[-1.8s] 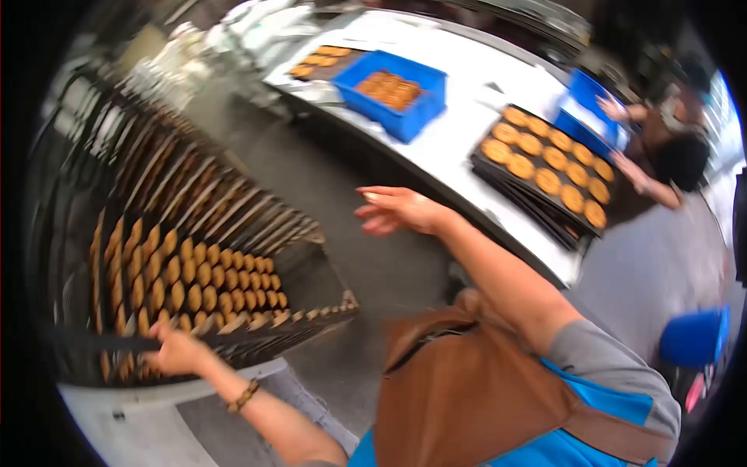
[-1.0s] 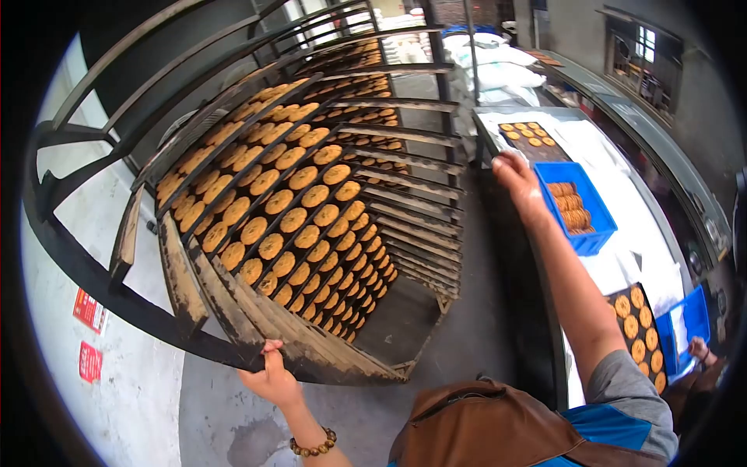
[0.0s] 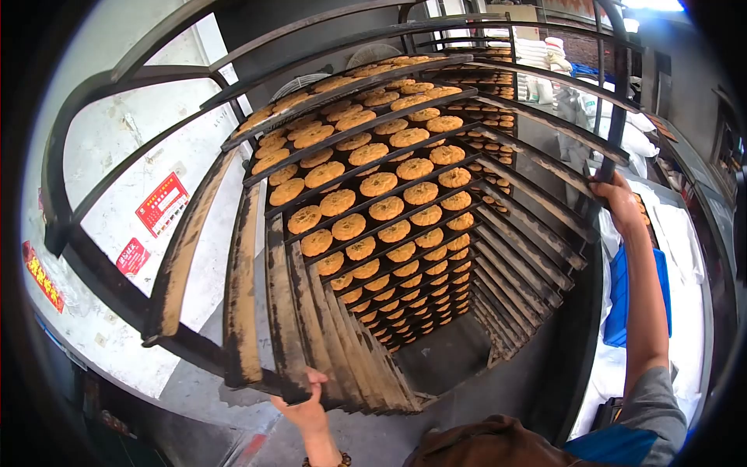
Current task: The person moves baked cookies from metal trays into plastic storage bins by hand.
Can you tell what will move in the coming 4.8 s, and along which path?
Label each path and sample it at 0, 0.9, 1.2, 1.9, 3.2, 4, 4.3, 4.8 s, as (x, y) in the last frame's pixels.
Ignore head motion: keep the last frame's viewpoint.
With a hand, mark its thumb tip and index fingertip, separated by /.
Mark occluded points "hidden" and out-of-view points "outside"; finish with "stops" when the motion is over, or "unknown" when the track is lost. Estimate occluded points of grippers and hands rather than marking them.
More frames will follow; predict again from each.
tall wheeled metal tray rack: (379, 222) (343, 227) (363, 243) (380, 248) (507, 238) (577, 157) (550, 128) (483, 117)
left hand: (315, 382)/(304, 376) (271, 391)/(293, 373) (320, 395)/(282, 372) (308, 372)/(269, 374) (316, 368)/(272, 382) (594, 231)/(581, 224) (601, 199)/(584, 203) (587, 191)/(584, 201)
right hand: (596, 188)/(593, 176) (604, 180)/(598, 168) (603, 183)/(597, 171) (602, 182)/(597, 171) (600, 189)/(587, 176) (610, 186)/(602, 179) (623, 182)/(594, 174) (467, 110)/(461, 111)

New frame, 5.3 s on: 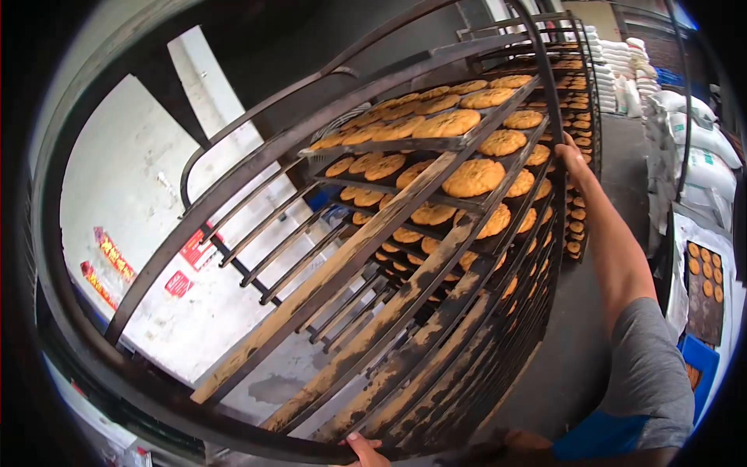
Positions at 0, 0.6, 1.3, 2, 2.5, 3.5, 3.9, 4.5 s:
tall wheeled metal tray rack: (403, 251) (404, 257) (410, 254) (451, 275) (505, 251) (619, 183) (652, 169) (639, 156)
left hand: (347, 435)/(366, 440) (336, 425)/(358, 430) (305, 375)/(309, 377) (310, 373)/(310, 378) (311, 372)/(304, 381) (669, 258)/(665, 243) (676, 287)/(659, 285) (633, 269)/(634, 270)
right hand: (557, 149)/(553, 137) (558, 142)/(552, 141) (584, 147)/(589, 147) (588, 147)/(587, 150) (589, 148)/(588, 147) (680, 248)/(663, 197) (686, 286)/(671, 219) (653, 187)/(640, 196)

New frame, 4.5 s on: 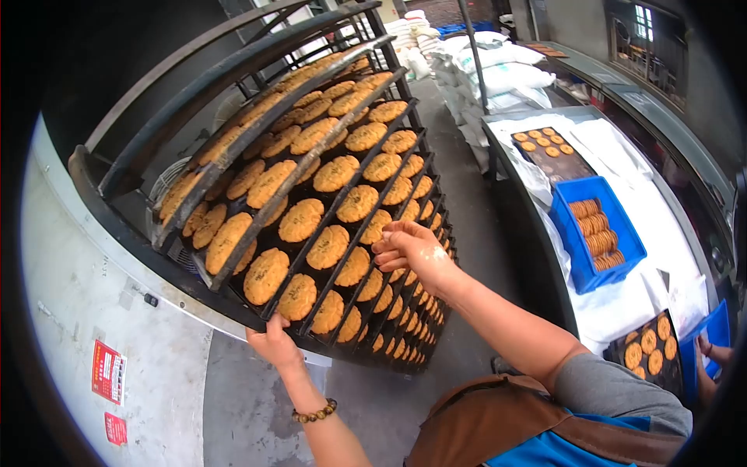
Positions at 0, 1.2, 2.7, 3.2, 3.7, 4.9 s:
tall wheeled metal tray rack: (309, 216) (286, 217) (524, 304) stops
black baking tray of cookies: (251, 117) (206, 71) hidden hidden (682, 290) (650, 275)
right hand: (389, 233)/(385, 231) (250, 14)/(243, 26) unknown

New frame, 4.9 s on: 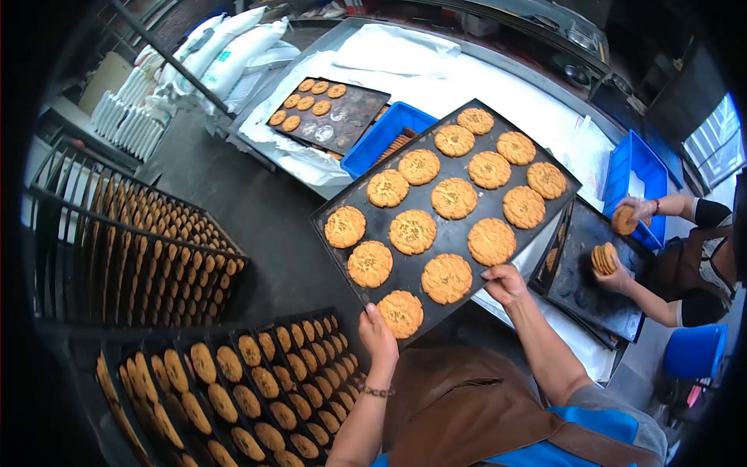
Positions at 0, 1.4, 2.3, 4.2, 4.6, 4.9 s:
black baking tray of cookies: (444, 210) (296, 167) stops
left hand: (369, 307)/(381, 311) outside unknown
right hand: (487, 274)/(479, 256) (445, 383)/(436, 367) unknown

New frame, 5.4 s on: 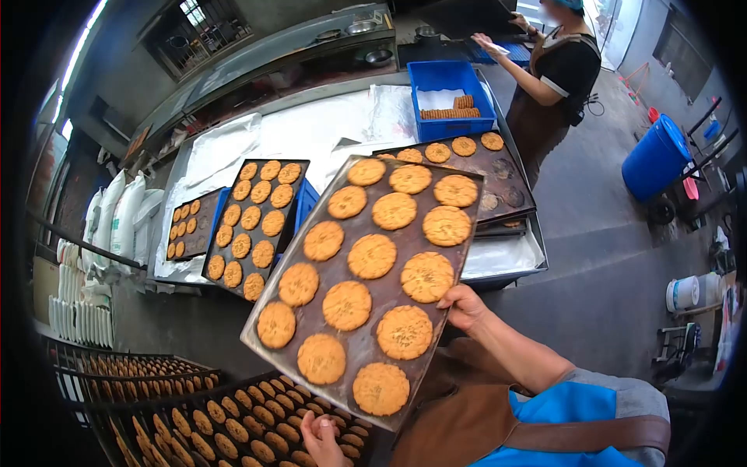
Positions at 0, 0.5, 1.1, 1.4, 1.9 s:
silver-rimmed baking tray of cookies: (368, 274) (397, 266) (407, 250) (391, 269) outside
left hand: (328, 422)/(320, 413) (254, 465)/(249, 455) outside outside unknown
right hand: (444, 301)/(435, 289) (426, 329)/(426, 310) (420, 308)/(424, 295) (413, 303)/(412, 312) unknown

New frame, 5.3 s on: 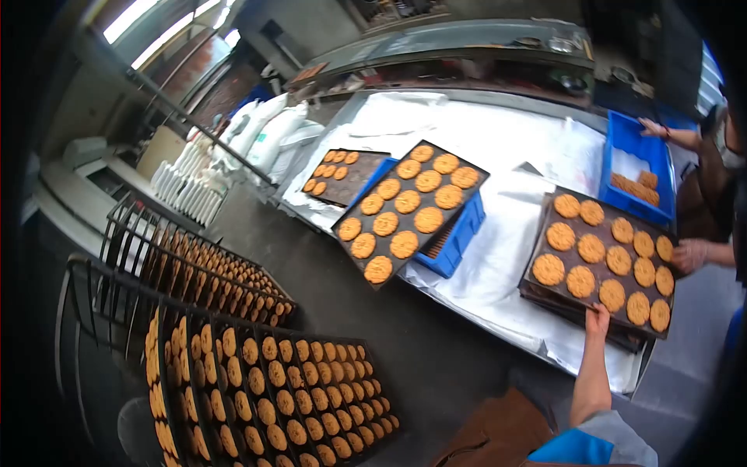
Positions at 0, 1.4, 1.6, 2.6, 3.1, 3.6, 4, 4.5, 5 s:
tall wheeled metal tray rack: (251, 385) (216, 439) (205, 443) (250, 401) (250, 401) (250, 401) (209, 435) stops
black baking tray of cookies: hidden outside outside hidden hidden hidden (534, 329) stops
black baking tray of cookies: (224, 442) (224, 442) (224, 442) (224, 442) (224, 442) (224, 442) (224, 442) (179, 421) (189, 422)

